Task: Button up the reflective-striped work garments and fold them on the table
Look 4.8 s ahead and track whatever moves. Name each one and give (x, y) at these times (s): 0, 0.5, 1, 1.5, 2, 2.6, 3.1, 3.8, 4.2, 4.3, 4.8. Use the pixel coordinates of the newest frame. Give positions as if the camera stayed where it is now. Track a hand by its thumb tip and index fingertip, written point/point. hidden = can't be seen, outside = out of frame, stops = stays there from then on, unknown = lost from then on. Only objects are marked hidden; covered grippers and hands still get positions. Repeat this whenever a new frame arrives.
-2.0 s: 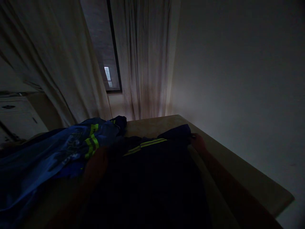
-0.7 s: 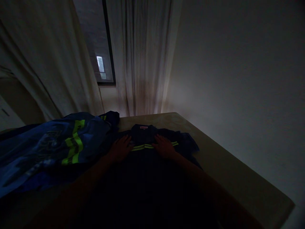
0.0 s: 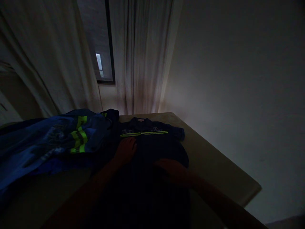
navy work shirt with thin reflective stripes: (143, 173) (140, 181) (142, 166) (143, 167) (143, 169) (144, 170) (145, 171) (144, 166) (143, 168) stops
left hand: (136, 144)/(136, 139) (166, 226)/(178, 209) (142, 164)/(144, 156) (142, 160)/(146, 158) (149, 162)/(150, 163) (148, 165)/(151, 165) (145, 156)/(144, 161) (146, 144)/(145, 146) (147, 145)/(146, 147) (147, 145)/(147, 147) (146, 145)/(148, 144)
right hand: (162, 175)/(153, 163) (180, 190)/(180, 190) (148, 169)/(149, 161) (148, 176)/(146, 173) (150, 173)/(149, 172) (149, 164)/(153, 164) (151, 162)/(150, 158) (147, 154)/(146, 155) (148, 154)/(148, 155) stops

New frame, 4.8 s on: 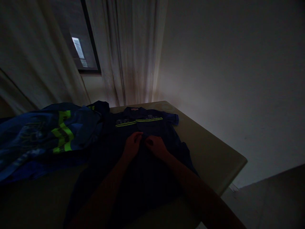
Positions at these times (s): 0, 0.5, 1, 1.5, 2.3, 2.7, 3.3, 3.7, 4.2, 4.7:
navy work shirt with thin reflective stripes: (141, 159) (141, 161) (142, 170) (143, 167) (143, 170) (143, 170) (143, 171) (143, 170) (143, 168) (147, 167)
left hand: (141, 136)/(144, 134) (144, 142)/(144, 139) (140, 152)/(141, 147) (141, 134)/(141, 135) (144, 134)/(144, 132) (140, 135)/(143, 131) (140, 143)/(139, 137) (88, 130)/(90, 123) (113, 133)/(107, 128) (140, 141)/(143, 137)
right hand: (145, 143)/(145, 143) (149, 142)/(146, 138) (143, 144)/(142, 142) (145, 139)/(145, 140) (145, 139)/(145, 140) (143, 139)/(145, 134) (149, 141)/(144, 133) (147, 141)/(144, 134) (149, 138)/(148, 131) (144, 139)/(147, 134)

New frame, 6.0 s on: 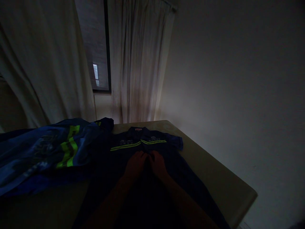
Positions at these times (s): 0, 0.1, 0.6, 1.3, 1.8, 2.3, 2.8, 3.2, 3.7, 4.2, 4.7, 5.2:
left hand: (143, 158)/(146, 158) (143, 158)/(146, 158) (142, 158)/(146, 155) (144, 157)/(145, 157) (143, 159)/(143, 157) (143, 160)/(145, 159) (144, 156)/(144, 157) (143, 155)/(143, 157) (144, 158)/(144, 158) (140, 157)/(139, 149) (138, 159)/(142, 157) (144, 169)/(146, 169)
right hand: (148, 154)/(148, 155) (147, 155)/(147, 155) (149, 155)/(145, 158) (147, 158)/(146, 158) (147, 156)/(145, 158) (147, 155)/(146, 156) (147, 157)/(145, 156) (147, 156)/(146, 156) (148, 155)/(146, 156) (146, 150)/(144, 150) (151, 164)/(150, 162) (148, 174)/(149, 168)

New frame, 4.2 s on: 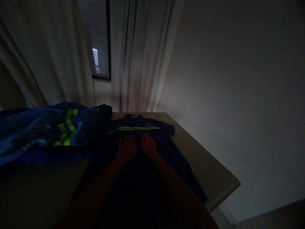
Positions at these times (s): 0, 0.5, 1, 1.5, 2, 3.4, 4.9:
navy work shirt with thin reflective stripes: (138, 167) (139, 168) (138, 166) (139, 167) (139, 167) (138, 165) (138, 158)
left hand: (136, 145)/(136, 138) (134, 146)/(138, 145) (139, 156)/(141, 156) (138, 156)/(141, 157) (139, 156)/(141, 158) (139, 157)/(139, 156) (136, 148)/(136, 141)
right hand: (142, 139)/(140, 139) (146, 151)/(145, 150) (142, 160)/(143, 155) (145, 154)/(146, 154) (144, 155)/(142, 157) (144, 157)/(142, 156) (142, 154)/(145, 149)

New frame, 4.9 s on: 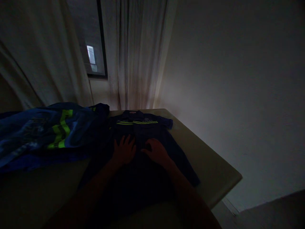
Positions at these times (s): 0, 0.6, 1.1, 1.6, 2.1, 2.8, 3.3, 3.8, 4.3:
left hand: (135, 146)/(135, 139) (142, 167)/(146, 165) (141, 164)/(144, 165) (139, 164)/(145, 163) (139, 165)/(144, 164) (144, 165)/(143, 166) (142, 162)/(140, 162) (138, 158)/(136, 159) (137, 155)/(136, 158)
right hand: (141, 152)/(144, 147) (150, 154)/(148, 158) (149, 162)/(146, 163) (147, 163)/(145, 164) (148, 162)/(146, 163) (147, 164)/(145, 164) (144, 160)/(143, 159) (140, 157)/(139, 156) (139, 152)/(138, 155)

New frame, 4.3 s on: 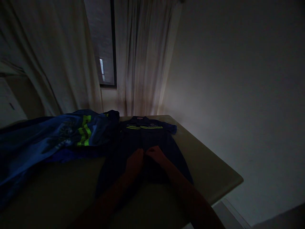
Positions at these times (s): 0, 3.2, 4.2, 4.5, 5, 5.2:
navy work shirt with thin reflective stripes: (144, 151) (152, 181) (156, 171) (154, 170) stops
right hand: (147, 153)/(146, 155) (159, 155)/(158, 144) (184, 138)/(182, 134) (183, 133)/(180, 131) (177, 131)/(174, 127) (169, 127)/(169, 123)

